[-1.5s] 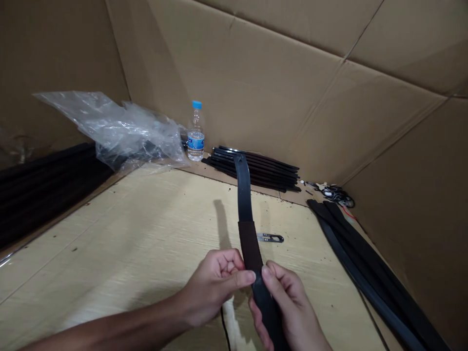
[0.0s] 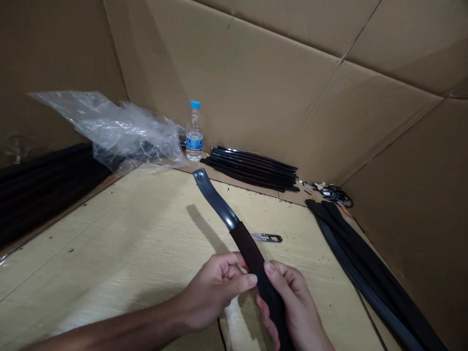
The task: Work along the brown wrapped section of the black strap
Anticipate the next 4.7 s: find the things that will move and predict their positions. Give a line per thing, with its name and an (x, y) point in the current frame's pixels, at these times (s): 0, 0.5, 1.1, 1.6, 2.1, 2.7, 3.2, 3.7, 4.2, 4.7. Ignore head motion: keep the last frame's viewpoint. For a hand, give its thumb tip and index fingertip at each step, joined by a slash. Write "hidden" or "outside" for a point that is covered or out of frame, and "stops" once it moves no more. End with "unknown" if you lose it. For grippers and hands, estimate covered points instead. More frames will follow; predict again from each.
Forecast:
black strap with brown wrapped section: (252, 255) (242, 252) (249, 259) (244, 246) (244, 247) (244, 252) (246, 256) (245, 254) (243, 247) (245, 252)
thin brown cord: (220, 327) (219, 316) (220, 314) (220, 307) (219, 310) (222, 311) (222, 316) (222, 316) (222, 309) (222, 311)
left hand: (262, 279)/(252, 283) (255, 275)/(249, 271) (256, 281)/(247, 286) (248, 257)/(233, 268) (252, 262)/(234, 263) (254, 272)/(247, 268) (257, 281)/(242, 280) (258, 280)/(235, 282) (250, 257)/(230, 270) (253, 271)/(245, 274)
right hand: (264, 261)/(262, 301) (259, 287)/(253, 267) (260, 267)/(257, 292) (256, 291)/(257, 277) (253, 289)/(253, 270) (256, 271)/(256, 281) (258, 259)/(254, 285) (259, 259)/(253, 286) (264, 267)/(263, 281) (247, 324)/(258, 296)

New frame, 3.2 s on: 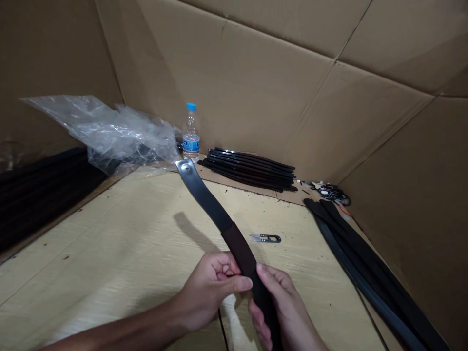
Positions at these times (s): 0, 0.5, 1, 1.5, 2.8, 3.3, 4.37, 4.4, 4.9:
left hand: (256, 283)/(241, 282) (256, 281)/(234, 284) (248, 259)/(228, 272) (251, 273)/(243, 276) (254, 280)/(240, 268) (257, 280)/(236, 287) (254, 270)/(253, 279) (254, 270)/(253, 280) (254, 275)/(250, 286)
right hand: (256, 260)/(252, 287) (257, 260)/(252, 287) (262, 268)/(262, 282) (245, 327)/(256, 298) (247, 295)/(242, 283) (255, 266)/(256, 291) (248, 300)/(253, 291) (248, 299)/(254, 291) (255, 261)/(249, 293)

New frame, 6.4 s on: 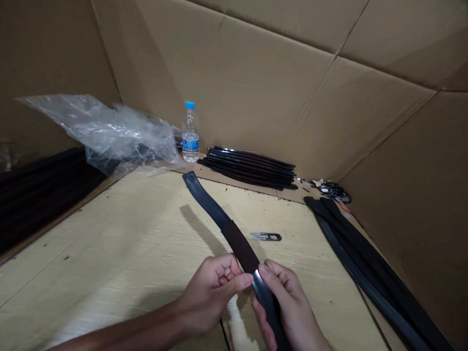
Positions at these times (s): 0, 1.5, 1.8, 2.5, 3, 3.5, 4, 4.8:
thin brown cord: (223, 329) (222, 333) (221, 319) (217, 329) (219, 329) (219, 322) (219, 323) (220, 333)
left hand: (256, 277)/(237, 289) (252, 273)/(244, 289) (247, 257)/(234, 273) (262, 280)/(263, 287) (257, 270)/(252, 294) (247, 256)/(239, 285) (255, 270)/(253, 289) (259, 283)/(267, 300)
right hand: (258, 263)/(260, 297) (253, 267)/(253, 295) (262, 266)/(261, 288) (260, 265)/(260, 285) (264, 261)/(263, 283) (261, 269)/(261, 283) (241, 312)/(259, 295) (256, 286)/(253, 254)

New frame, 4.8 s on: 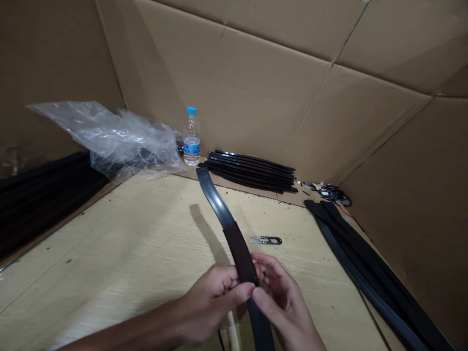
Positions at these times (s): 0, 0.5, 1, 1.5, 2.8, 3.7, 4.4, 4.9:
black strap with brown wrapped section: (244, 264) (262, 303) (264, 306) (265, 306) (235, 245) (242, 251) (241, 247) (241, 252)
thin brown cord: (220, 337) hidden hidden hidden (218, 318) (217, 315) (218, 317) (219, 321)
left hand: (260, 287)/(267, 304) outside outside outside (247, 260)/(245, 274) (247, 268)/(240, 287) (247, 263)/(234, 285) (252, 274)/(244, 291)
right hand: (256, 290)/(253, 258) (266, 271)/(250, 266) (270, 260)/(254, 277) (268, 259)/(256, 273) (252, 278)/(242, 289) (248, 312)/(261, 306) (251, 285)/(256, 290) (251, 297)/(251, 291)

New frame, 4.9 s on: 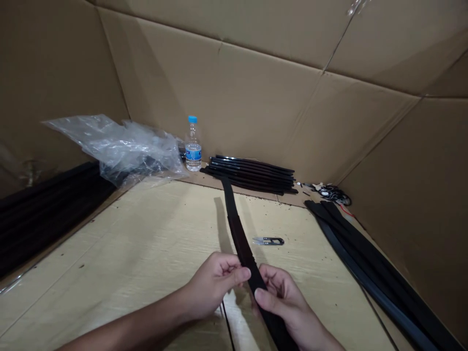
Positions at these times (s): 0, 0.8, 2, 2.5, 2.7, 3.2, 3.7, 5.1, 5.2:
black strap with brown wrapped section: (244, 252) (245, 247) (246, 250) (243, 251) (251, 254) (245, 247) (250, 247) (250, 242) (249, 240)
left hand: (255, 272)/(249, 289) (253, 259)/(241, 282) (256, 271)/(246, 286) (256, 275)/(244, 282) (255, 272)/(239, 292) (254, 276)/(238, 280) (258, 272)/(249, 269) (254, 264)/(240, 270) (254, 264)/(241, 270)
right hand: (255, 294)/(255, 289) (257, 274)/(259, 278) (251, 298)/(257, 284) (253, 301)/(252, 271) (252, 296)/(261, 287) (258, 283)/(253, 264) (250, 287)/(261, 279) (262, 271)/(264, 277) (263, 273)/(257, 267)

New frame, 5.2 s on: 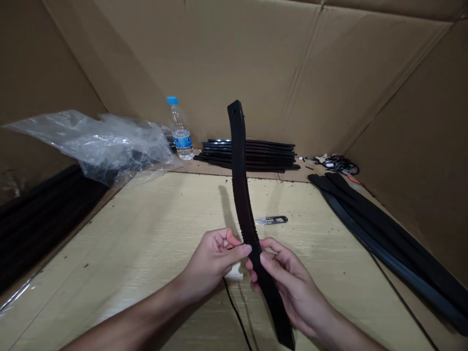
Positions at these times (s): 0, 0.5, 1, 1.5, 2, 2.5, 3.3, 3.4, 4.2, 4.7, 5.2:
black strap with brown wrapped section: (246, 223) (239, 229) (246, 230) (249, 238) (249, 227) (238, 229) (239, 229) (244, 231) (233, 219) (240, 222) (241, 225)
thin brown cord: (233, 304) (237, 314) (238, 311) (238, 315) (237, 310) (238, 311) (237, 313) (239, 315) (236, 312) stops
left hand: (253, 247)/(240, 253) (261, 269)/(248, 259) (254, 251)/(241, 257) (260, 272)/(244, 265) (256, 254)/(239, 256) (261, 273)/(244, 262) (258, 276)/(241, 259) (259, 275)/(244, 264) (260, 275)/(238, 255) (256, 256)/(240, 260) (258, 267)/(236, 256)
right hand: (262, 255)/(258, 249) (255, 278)/(255, 270) (263, 256)/(267, 256) (248, 296)/(262, 278) (261, 257)/(263, 258) (251, 288)/(260, 276) (251, 292)/(254, 266) (251, 292)/(261, 270) (252, 283)/(248, 246) (264, 258)/(268, 259) (253, 279)/(252, 263)

